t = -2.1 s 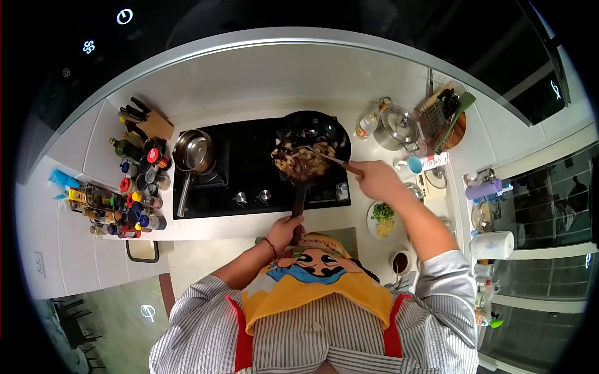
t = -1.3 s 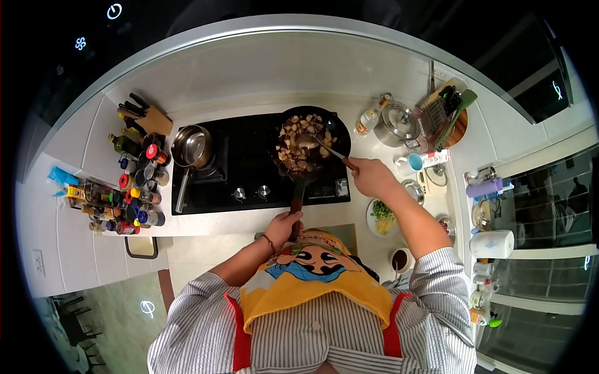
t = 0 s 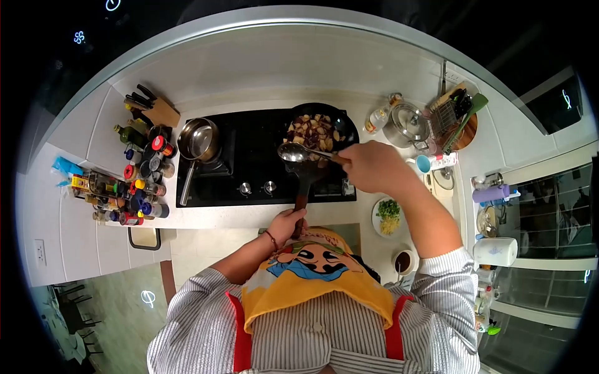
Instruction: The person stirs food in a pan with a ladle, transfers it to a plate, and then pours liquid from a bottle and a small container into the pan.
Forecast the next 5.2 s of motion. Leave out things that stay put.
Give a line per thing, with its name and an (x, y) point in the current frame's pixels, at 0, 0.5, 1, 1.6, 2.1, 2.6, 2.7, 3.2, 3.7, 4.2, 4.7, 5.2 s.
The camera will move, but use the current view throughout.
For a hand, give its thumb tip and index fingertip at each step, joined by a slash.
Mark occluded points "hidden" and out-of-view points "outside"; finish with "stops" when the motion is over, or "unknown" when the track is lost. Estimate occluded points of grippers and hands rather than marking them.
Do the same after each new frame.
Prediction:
steel ladle with wooden handle: (320, 154) (334, 147) (329, 151) (345, 158) (349, 142) (340, 158) (334, 156) (333, 152) (338, 143) (336, 156) (338, 148) (340, 160)
right hand: (349, 164)/(347, 162) (358, 164)/(351, 155) (361, 170)/(352, 156) (379, 176)/(366, 161) (375, 165)/(367, 152) (377, 179)/(364, 163) (370, 177)/(359, 163) (364, 172)/(354, 157) (360, 166)/(352, 152) (372, 179)/(360, 164) (367, 168)/(356, 155) (376, 178)/(364, 164)

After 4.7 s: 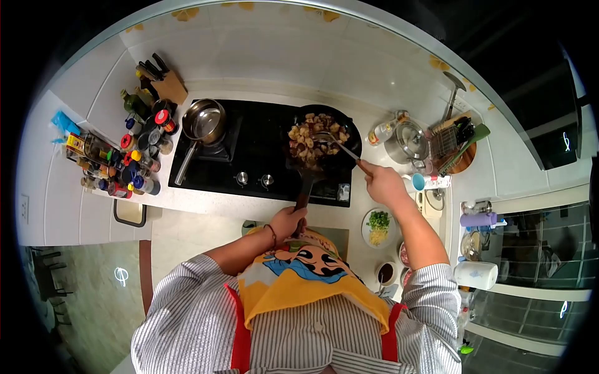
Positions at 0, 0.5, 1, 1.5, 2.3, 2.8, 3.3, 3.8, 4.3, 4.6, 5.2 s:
steel ladle with wooden handle: (348, 152) (351, 164) (357, 146) (363, 153) (360, 161) (363, 149) (368, 131) (363, 124) (360, 131) (365, 133) (365, 136)
right hand: (374, 176)/(364, 162) (383, 187)/(373, 172) (376, 173)/(368, 156) (385, 187)/(380, 168) (381, 194)/(375, 176) (376, 166)/(371, 149) (373, 95)/(373, 108) (355, 110)/(361, 122) (368, 110)/(371, 126) (387, 115)/(386, 130) (385, 118)/(385, 134)

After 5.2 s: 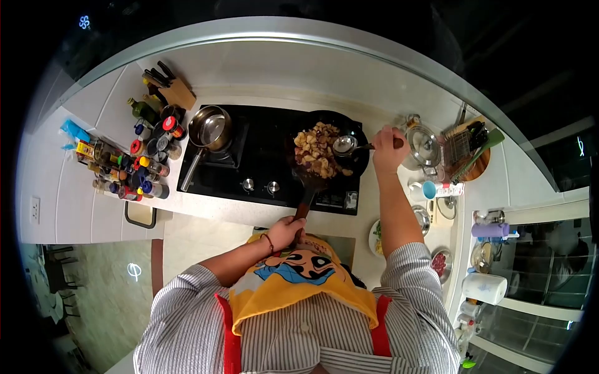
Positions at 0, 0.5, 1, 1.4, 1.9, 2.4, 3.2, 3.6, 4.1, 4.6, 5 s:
steel ladle with wooden handle: (364, 147) (365, 146) (359, 146) (359, 148) (355, 159) (330, 171) (341, 171) (335, 173) (342, 152) (351, 152) (344, 175)
right hand: (386, 126)/(386, 144) (390, 129)/(389, 146) (376, 126)/(376, 142) (378, 141)/(377, 141) (373, 193)/(373, 176) (360, 202)/(350, 182) (378, 197)/(366, 184) (371, 199)/(363, 192) (358, 184)/(357, 177) (366, 182)/(363, 171) (379, 205)/(367, 192)

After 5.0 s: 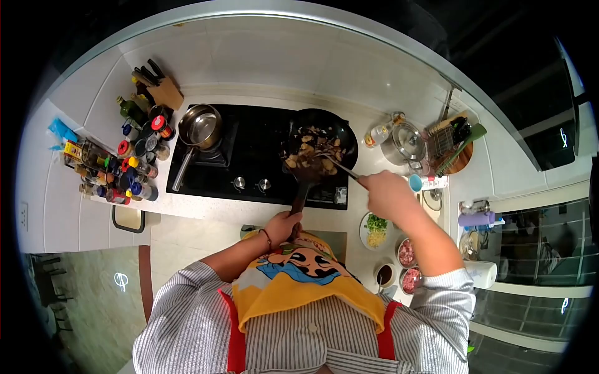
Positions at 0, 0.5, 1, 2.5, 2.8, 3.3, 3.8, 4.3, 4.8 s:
steel ladle with wooden handle: (342, 166) (335, 162) (356, 143) (351, 143) (344, 162) (344, 167) (356, 153) (343, 164) (346, 151)
right hand: (376, 193)/(364, 182) (361, 184)/(351, 173) (377, 170)/(370, 161) (367, 172)/(361, 161) (375, 190)/(362, 175) (373, 195)/(363, 182) (375, 179)/(368, 170) (374, 192)/(362, 180) (364, 182)/(360, 173)

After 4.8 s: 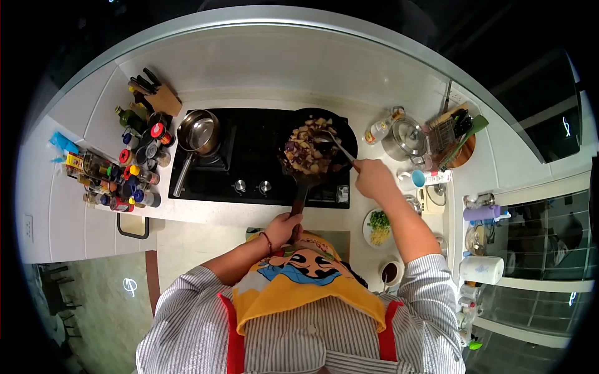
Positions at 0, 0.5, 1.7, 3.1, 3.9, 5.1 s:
steel ladle with wooden handle: (343, 150) (340, 162) (349, 162) (322, 158) (330, 161) (344, 163)
right hand: (363, 181)/(358, 171) (372, 188)/(359, 177) (385, 188)/(371, 174) (347, 187)/(341, 172) (354, 186)/(346, 174) (379, 190)/(366, 178)

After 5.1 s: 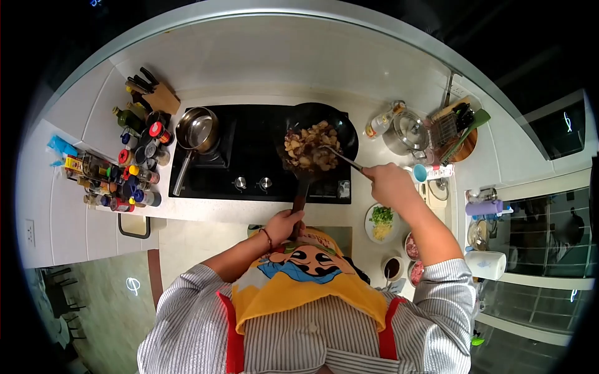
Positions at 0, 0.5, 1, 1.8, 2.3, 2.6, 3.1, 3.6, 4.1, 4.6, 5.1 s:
steel ladle with wooden handle: (344, 158) (348, 159) (335, 145) (349, 151) (340, 144) (345, 164) (352, 160) (343, 145) (346, 153) (353, 164) (341, 156)
right hand: (381, 185)/(367, 173) (386, 187)/(372, 173) (359, 167)/(352, 160) (374, 176)/(365, 165) (360, 170)/(352, 157) (380, 188)/(365, 176) (387, 183)/(375, 171) (370, 172)/(362, 161) (377, 177)/(366, 166) (387, 191)/(375, 180) (361, 180)/(354, 169)

